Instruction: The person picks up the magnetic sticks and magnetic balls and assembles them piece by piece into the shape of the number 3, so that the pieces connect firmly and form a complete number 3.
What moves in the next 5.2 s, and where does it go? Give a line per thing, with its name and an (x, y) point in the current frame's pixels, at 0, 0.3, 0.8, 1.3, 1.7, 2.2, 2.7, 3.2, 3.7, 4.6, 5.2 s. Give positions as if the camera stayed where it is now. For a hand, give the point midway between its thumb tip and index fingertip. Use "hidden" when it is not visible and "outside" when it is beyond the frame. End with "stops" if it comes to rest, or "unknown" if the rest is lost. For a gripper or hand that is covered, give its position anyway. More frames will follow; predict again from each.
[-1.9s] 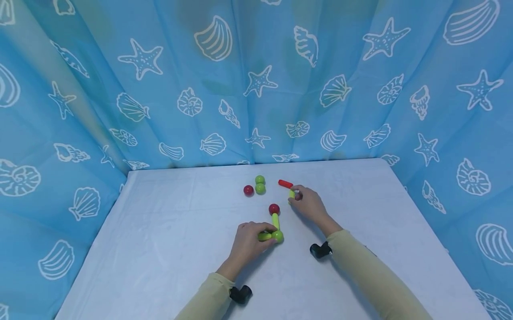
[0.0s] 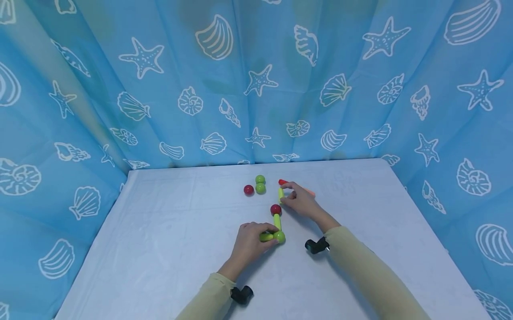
green magnetic ball: (261, 188) (261, 188) (261, 188) (261, 188) (261, 188) (261, 188) (260, 190) (263, 193) (268, 187) (274, 187) (276, 188)
right hand: (284, 192) (280, 194) (276, 195) (277, 196) (278, 195) (275, 188) (265, 188) (265, 192) (271, 186) (278, 184) (279, 186)

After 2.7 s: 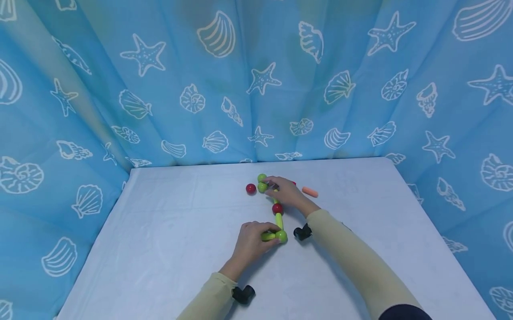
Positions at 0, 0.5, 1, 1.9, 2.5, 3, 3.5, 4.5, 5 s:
green magnetic ball: (262, 188) (265, 191) (270, 185) (276, 184) (278, 186) (282, 187) stops
right hand: (267, 186) (267, 190) (274, 183) (280, 181) (281, 183) (285, 185) (292, 184) (315, 191) (313, 190)

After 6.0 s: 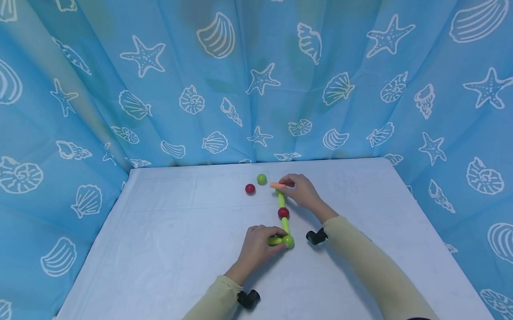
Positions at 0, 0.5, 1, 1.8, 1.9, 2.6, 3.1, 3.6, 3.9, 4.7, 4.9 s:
peach magnetic stick: (278, 186) (268, 186) (268, 189) stops
left hand: (290, 236) (290, 236) (290, 236) (290, 236) (290, 236) (290, 236) (290, 237) (277, 226) (260, 215) (248, 192) (251, 189)
right hand: (283, 186) (274, 187) (272, 189) (276, 187) (277, 187) (285, 186) stops

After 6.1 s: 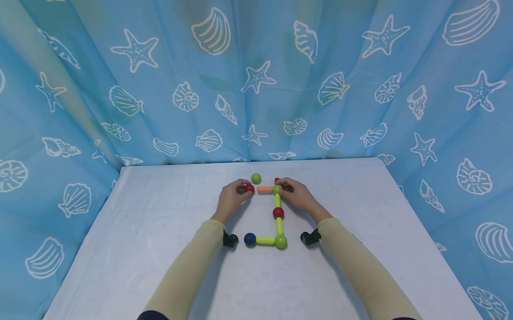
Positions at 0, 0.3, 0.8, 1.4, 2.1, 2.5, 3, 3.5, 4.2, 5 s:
red magnetic stick: (277, 180) (277, 180) (277, 180) (282, 181) (285, 182) (292, 190) (296, 204) (297, 209) (279, 202) (265, 212)
right hand: (280, 187) (280, 187) (280, 187) (289, 182) (290, 183) (298, 190) (301, 203) (303, 208) (285, 202) (271, 211)

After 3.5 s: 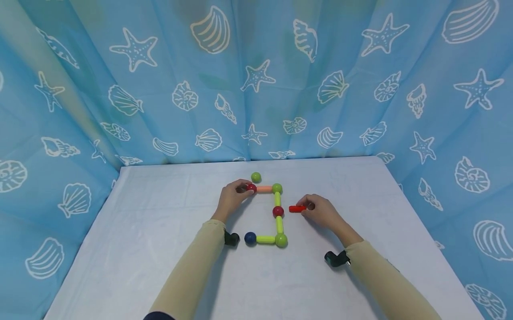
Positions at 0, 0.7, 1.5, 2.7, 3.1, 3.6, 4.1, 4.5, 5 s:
red magnetic stick: (297, 208) (279, 201) (265, 211) stops
left hand: (256, 187) (256, 187) (257, 187) (257, 187) (257, 187) (257, 187) (254, 182) (254, 177) (260, 176)
right hand: (303, 207) (285, 201) (271, 210) (276, 207) (280, 208) stops

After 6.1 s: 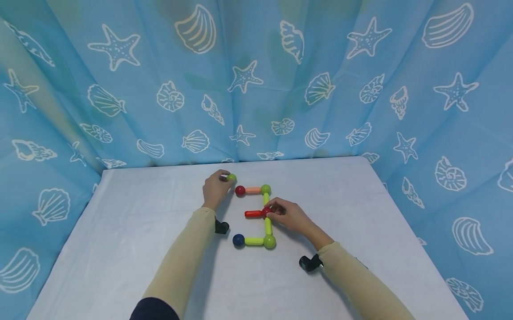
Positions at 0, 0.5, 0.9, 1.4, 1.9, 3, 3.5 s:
green magnetic ball: (232, 179) (228, 186) (227, 196) (234, 212) (239, 213) (230, 217) (231, 217)
left hand: (236, 177) (232, 185) (232, 194) (239, 209) (244, 211) (236, 214) (233, 213)

